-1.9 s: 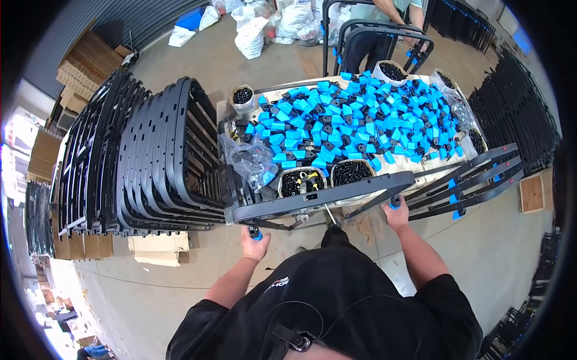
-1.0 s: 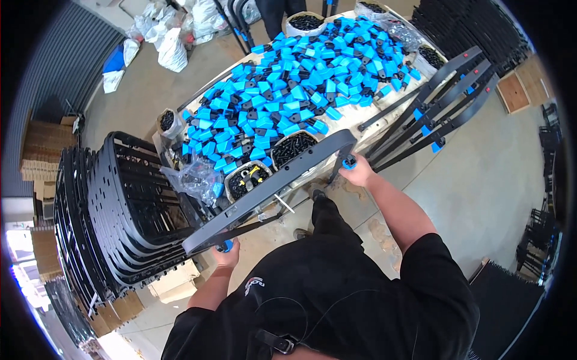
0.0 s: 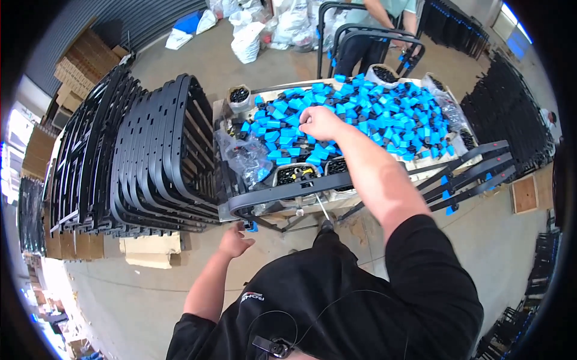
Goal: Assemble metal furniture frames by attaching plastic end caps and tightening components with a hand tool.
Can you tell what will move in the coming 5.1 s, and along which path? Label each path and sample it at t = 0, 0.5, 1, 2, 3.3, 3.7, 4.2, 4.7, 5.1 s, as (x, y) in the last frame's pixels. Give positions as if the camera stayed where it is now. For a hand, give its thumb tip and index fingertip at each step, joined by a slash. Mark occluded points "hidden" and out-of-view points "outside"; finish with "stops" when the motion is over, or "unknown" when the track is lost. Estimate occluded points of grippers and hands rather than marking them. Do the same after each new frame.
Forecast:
black U-shaped metal frame with blue caps: (311, 186) (311, 186) (311, 186) (311, 186) (321, 184) (319, 184) (292, 191) (318, 228) (427, 232)
small red and black plastic insert: hidden hidden (262, 155) (304, 160) (333, 178) (322, 184) (303, 200) (339, 244) (471, 246)
left hand: (253, 236)/(240, 223) (243, 158)/(245, 156) (260, 170)/(256, 158) (284, 176)/(281, 167) (303, 199)/(306, 172) (302, 200)/(304, 174) (242, 208)/(235, 209) (271, 219)/(260, 227) (392, 227)/(391, 230)
right hand: (300, 130)/(302, 123) (302, 150)/(306, 147) (301, 151)/(304, 148) (301, 147)/(304, 142) (296, 142)/(301, 138) (300, 141)/(305, 140) (288, 148)/(294, 146) (357, 188)/(362, 174) (474, 228)/(466, 234)

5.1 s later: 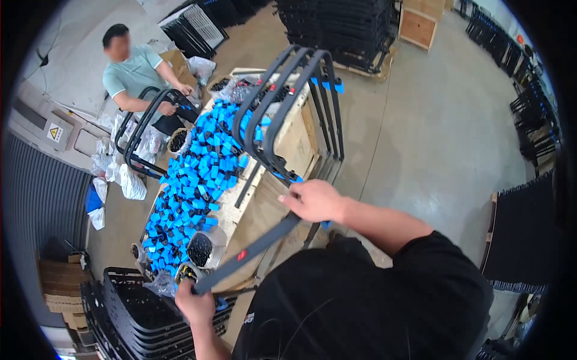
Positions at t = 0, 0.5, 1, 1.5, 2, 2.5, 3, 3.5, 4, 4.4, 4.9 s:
black U-shaped metal frame with blue caps: (248, 252) (308, 144) (318, 103) (315, 101) (307, 138) stops
small red and black plastic insert: (242, 256) (301, 145) (318, 103) (314, 99) stops
plain black U-shaped metal frame: hidden hidden hidden hidden hidden (122, 350) (122, 355) (118, 338) outside outside outside
left hand: (200, 286)/(195, 291) (259, 200)/(248, 203) (303, 153)/(298, 156) (301, 148)/(292, 151) (285, 266)/(276, 263) (237, 332)/(236, 330) outside (151, 359)/(149, 359) outside outside outside
right hand: (284, 201)/(297, 203) (343, 98)/(350, 98) (417, 186)/(421, 189) (411, 227)/(412, 230) (369, 213)/(373, 213) (310, 228)/(312, 227) (249, 281)/(253, 277) (227, 279)/(230, 276) (252, 279)/(253, 274) (290, 284)/(293, 276) outside

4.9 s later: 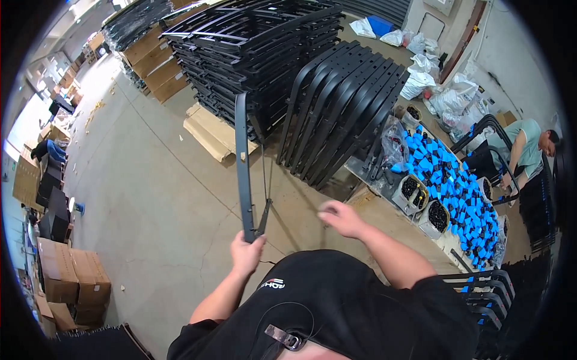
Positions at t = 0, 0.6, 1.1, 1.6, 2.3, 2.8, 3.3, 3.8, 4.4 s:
plain black U-shaped metal frame: (243, 164) (364, 251) (441, 259) (441, 216) (445, 199) (449, 204) (444, 204) stops
left hand: (264, 237)/(257, 237) (292, 201)/(286, 190) (382, 204)/(378, 216) (399, 163)/(395, 173) (411, 157)/(404, 165) (427, 155)/(422, 152) (435, 169)/(425, 167) stops
right hand: (321, 217)/(322, 213) (372, 263)/(375, 253) (451, 278)/(456, 269) (457, 249)/(463, 241) (462, 228)/(468, 220) (441, 242)/(445, 237) (430, 214)/(436, 209) (440, 215)/(438, 213) (444, 218)/(440, 217)

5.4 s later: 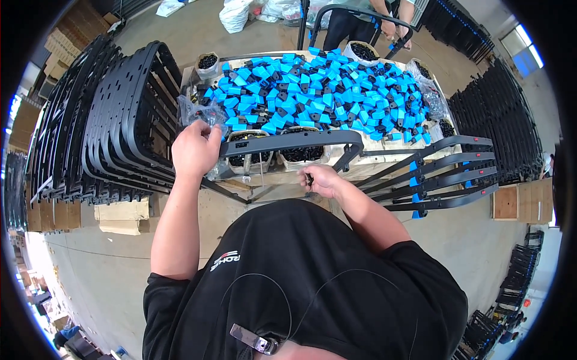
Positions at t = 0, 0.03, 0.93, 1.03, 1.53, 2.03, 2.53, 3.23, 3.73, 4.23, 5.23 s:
plain black U-shaped metal frame: (275, 142) (275, 142) (270, 144) (270, 144) (268, 145) (268, 145) (268, 145) (265, 150) (263, 149) (262, 148) (263, 144)
handful of small black screws: (309, 179) (309, 179) (310, 183) (309, 181) (305, 184) (288, 195) (286, 184) (321, 187) (331, 193) (326, 183) (327, 188)
left hand: (216, 129)/(208, 136) (216, 129)/(208, 136) (216, 129)/(208, 136) (216, 129)/(207, 137) (263, 188)/(262, 180) (282, 191)/(284, 188) (286, 178)/(283, 181) (245, 153)/(246, 147) (245, 152)/(242, 148) (236, 150)/(233, 149) (238, 154)/(234, 152)
right hand: (304, 171)/(298, 173) (304, 170)/(299, 173) (303, 173)/(297, 174) (303, 171)/(298, 175) (298, 156)/(283, 163) (279, 163)/(272, 168) (289, 180)/(285, 192) (323, 185)/(320, 198) (331, 189)/(328, 199) (324, 186)/(322, 195) (326, 191)/(322, 197)

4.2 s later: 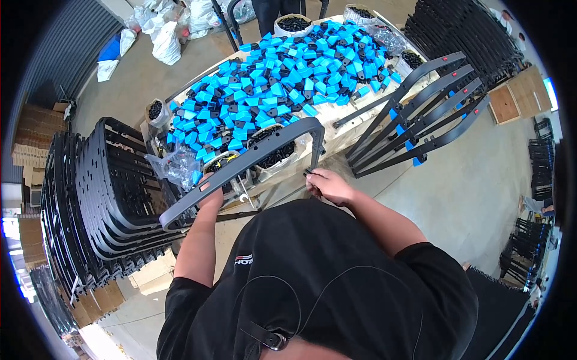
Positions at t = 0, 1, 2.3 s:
plain black U-shaped metal frame: (239, 165) (238, 160) (258, 155)
left hand: (216, 178)/(214, 178) (220, 181)/(216, 180) (220, 156)/(216, 157)
right hand: (308, 177)/(310, 186) (312, 181)/(311, 188) (346, 96)/(344, 100)

